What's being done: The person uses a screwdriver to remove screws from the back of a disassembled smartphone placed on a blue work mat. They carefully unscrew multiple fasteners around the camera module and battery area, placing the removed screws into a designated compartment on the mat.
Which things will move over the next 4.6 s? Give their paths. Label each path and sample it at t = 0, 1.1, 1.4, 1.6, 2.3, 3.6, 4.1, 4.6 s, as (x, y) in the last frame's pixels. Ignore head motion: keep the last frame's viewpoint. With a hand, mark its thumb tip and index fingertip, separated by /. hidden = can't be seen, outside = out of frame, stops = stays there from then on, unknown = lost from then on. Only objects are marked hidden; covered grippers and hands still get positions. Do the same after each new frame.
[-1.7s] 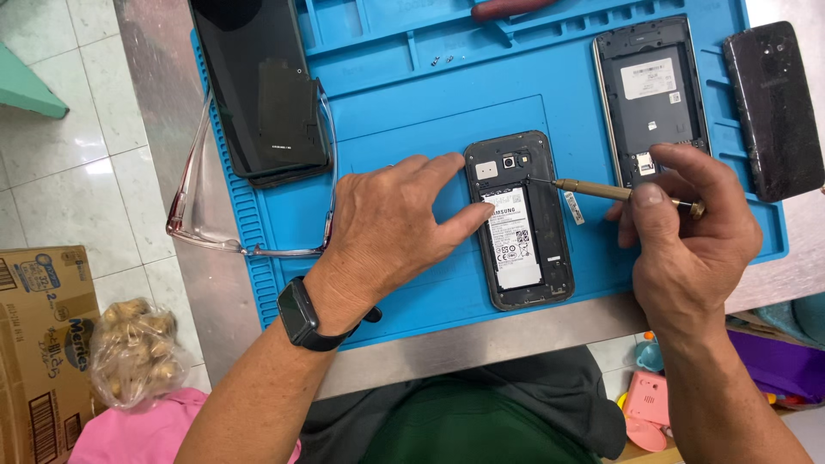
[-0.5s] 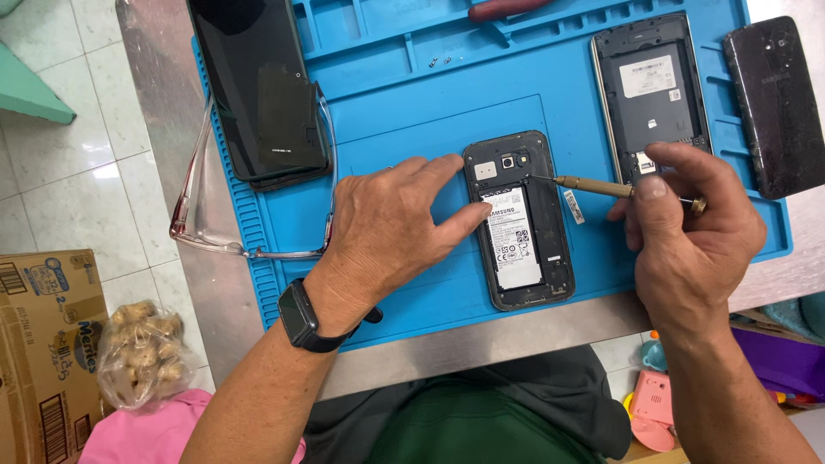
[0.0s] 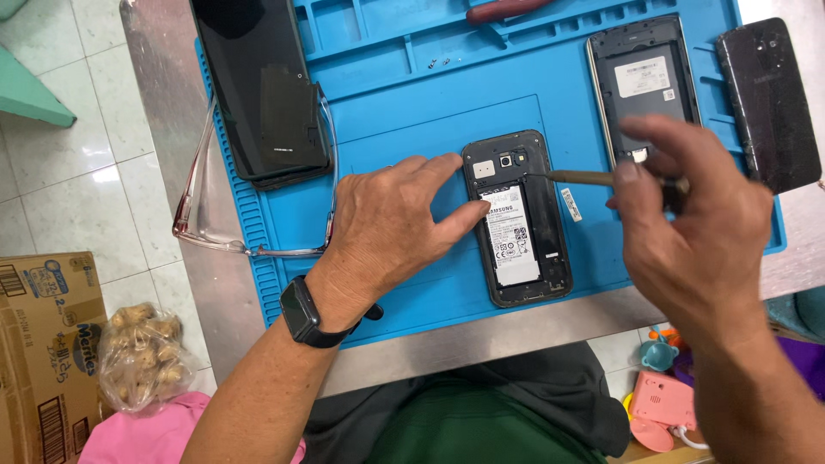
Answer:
gold precision screwdriver: (603, 179) (530, 169) (536, 169) (539, 162) (537, 170) hidden hidden outside
left hand: (482, 206)/(454, 161) (480, 204)/(457, 167) (479, 204)/(455, 174) (479, 203)/(456, 166) (481, 203)/(456, 157) (477, 202)/(462, 153) (508, 207)/(460, 151) (512, 207)/(460, 146)
right hand: (631, 163)/(626, 126) (550, 138)/(493, 89) (566, 128)/(513, 80) (532, 126)/(524, 62) (553, 135)/(520, 77) (556, 135)/(543, 105) (567, 138)/(527, 103) outside

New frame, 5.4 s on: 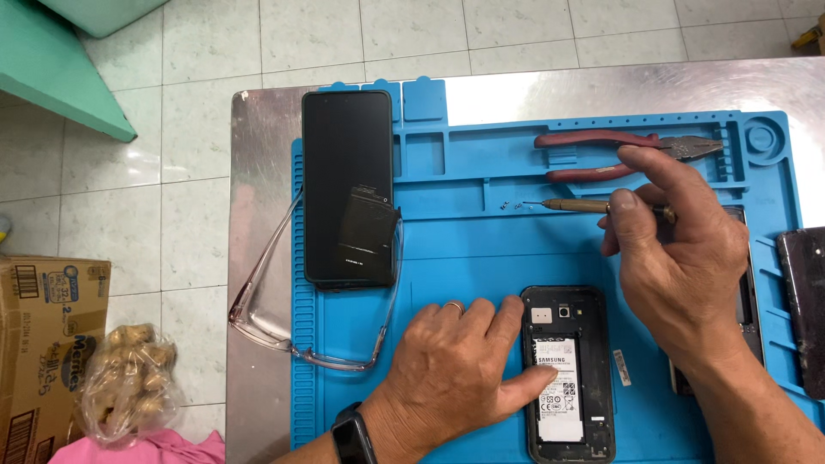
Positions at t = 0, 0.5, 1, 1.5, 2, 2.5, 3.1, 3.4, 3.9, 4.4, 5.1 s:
gold precision screwdriver: (596, 206) (606, 200) (614, 198) (626, 195) (630, 194) (626, 193) (627, 191) (629, 192) (629, 191) (620, 198) (710, 365)
left hand: (555, 374)/(511, 304) (553, 374)/(514, 302) (553, 371)/(514, 303) (547, 366)/(511, 302) (530, 338)/(505, 288) (520, 209)/(532, 184) (525, 194)/(518, 196) (532, 200)/(537, 178) (521, 190)/(514, 195) (512, 255)/(512, 236) (508, 290)/(509, 284)
right hand: (626, 194)/(625, 153) (643, 194)/(644, 154) (647, 190)/(641, 149) (658, 181)/(652, 143) (661, 187)/(649, 157) (668, 177)/(645, 146) (667, 181)/(646, 143) (672, 181)/(647, 141) (677, 179)/(652, 136) (655, 199)/(646, 153) (761, 408)/(744, 374)

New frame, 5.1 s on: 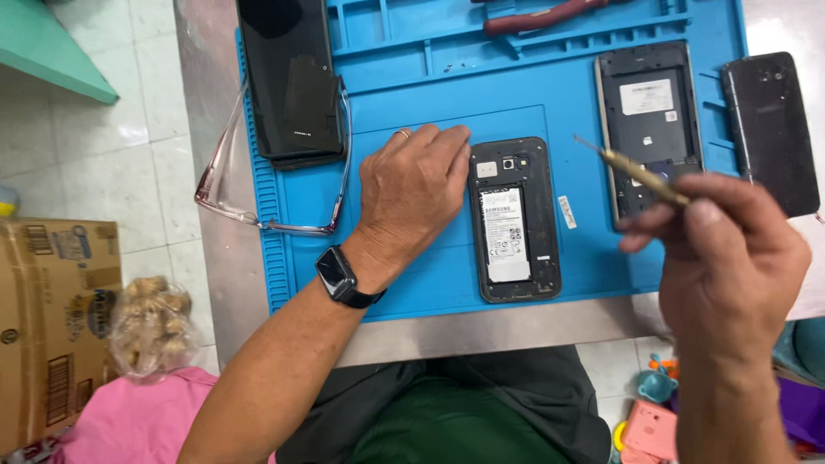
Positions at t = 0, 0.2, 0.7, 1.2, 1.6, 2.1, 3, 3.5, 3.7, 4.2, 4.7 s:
gold precision screwdriver: (648, 179) (637, 200) (613, 195) (564, 179) (562, 181) stops
left hand: (461, 144)/(462, 138) (460, 142)/(457, 148) (464, 142)/(458, 147) (464, 139)/(454, 154) (466, 139)/(455, 152) stops
right hand: (692, 206)/(679, 182) (679, 221)/(666, 210) (644, 211)/(641, 196) (593, 193)/(582, 183) (590, 194)/(579, 184) (586, 196)/(576, 184) (577, 201)/(570, 189) (573, 204)/(566, 197) (568, 202)/(563, 198) (581, 199)/(572, 187) (574, 202)/(567, 192)

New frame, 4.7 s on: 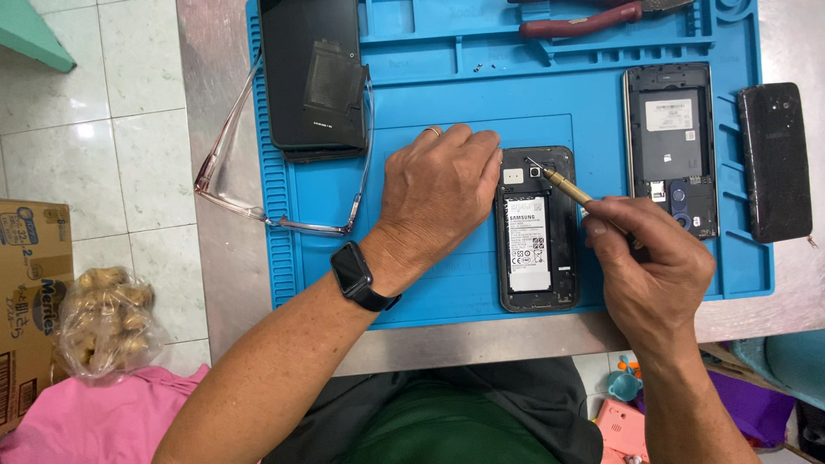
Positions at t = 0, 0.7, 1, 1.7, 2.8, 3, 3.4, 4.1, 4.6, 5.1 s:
gold precision screwdriver: (579, 196) (577, 197) (577, 198) (577, 199) (619, 201) (658, 177) (600, 143) (575, 149) (574, 151) (546, 149)
left hand: (495, 148)/(485, 155) (496, 147)/(483, 158) (494, 145)/(481, 162) (494, 145)/(485, 157) (487, 162)/(512, 160) (489, 154)/(510, 158) (482, 153)/(506, 158) (478, 153)/(509, 156) (476, 154)/(508, 158) (485, 155)/(508, 155)
right hand: (596, 217)/(590, 206) (591, 217)/(589, 207) (591, 219)/(588, 210) (594, 220)/(590, 212) (655, 206)/(664, 195) (724, 168)/(727, 151) (648, 108)/(637, 83) (621, 117)/(603, 104) (620, 119)/(599, 105) (547, 108)/(563, 71)

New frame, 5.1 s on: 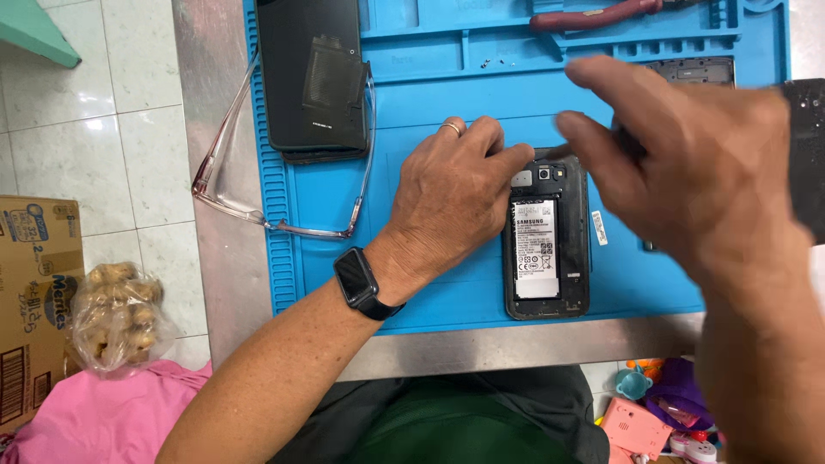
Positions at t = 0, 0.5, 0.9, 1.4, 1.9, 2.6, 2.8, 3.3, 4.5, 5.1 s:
gold precision screwdriver: (559, 152) (571, 151) (577, 150) (581, 149) (578, 151) (571, 154) (558, 155) (546, 155) (550, 152) (553, 147)
left hand: (494, 158)/(518, 158) (509, 160)/(517, 154) (504, 164)/(515, 154) (497, 163)/(517, 168) (495, 160)/(516, 164) (496, 162)/(519, 160) (499, 160)/(518, 158) (486, 152)/(509, 147) (488, 156)/(504, 151) (473, 144)/(506, 121)
right hand: (561, 109)/(579, 69) (601, 127)/(564, 81) (610, 126)/(576, 77) (614, 125)/(587, 78) (609, 131)/(579, 84) (607, 125)/(573, 92) (570, 125)/(567, 78) (578, 120)/(529, 82) (587, 127)/(532, 68) (561, 111)/(553, 63)

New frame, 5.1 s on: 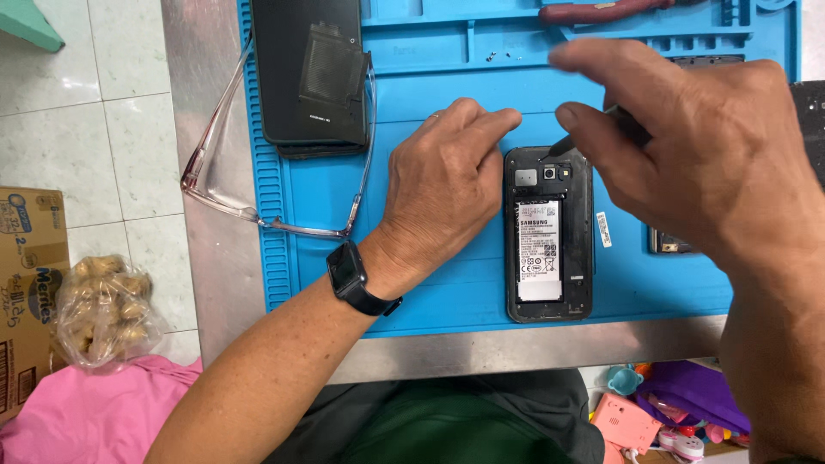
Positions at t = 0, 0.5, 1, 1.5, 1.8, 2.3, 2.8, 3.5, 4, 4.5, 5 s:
gold precision screwdriver: (563, 146) (565, 147) (686, 43) (595, 47) (574, 47) (585, 38) (740, 231) (667, 292) (650, 288) (646, 285) (644, 284)
left hand: (479, 141)/(514, 117) (484, 142)/(517, 120) (516, 145)/(511, 146) (516, 145)/(513, 150) (517, 147)/(515, 149) (517, 148)/(515, 149) (512, 155)/(516, 156) (514, 160)/(520, 161) (511, 153)/(521, 155) stops
right hand: (573, 108)/(567, 58) (590, 110)/(566, 90) (744, 10)/outside (628, 37)/outside (604, 38)/outside (617, 29)/outside (803, 236)/outside (707, 302)/(745, 269) (687, 298)/(717, 265) (680, 298)/(711, 261) (676, 295)/(707, 262)

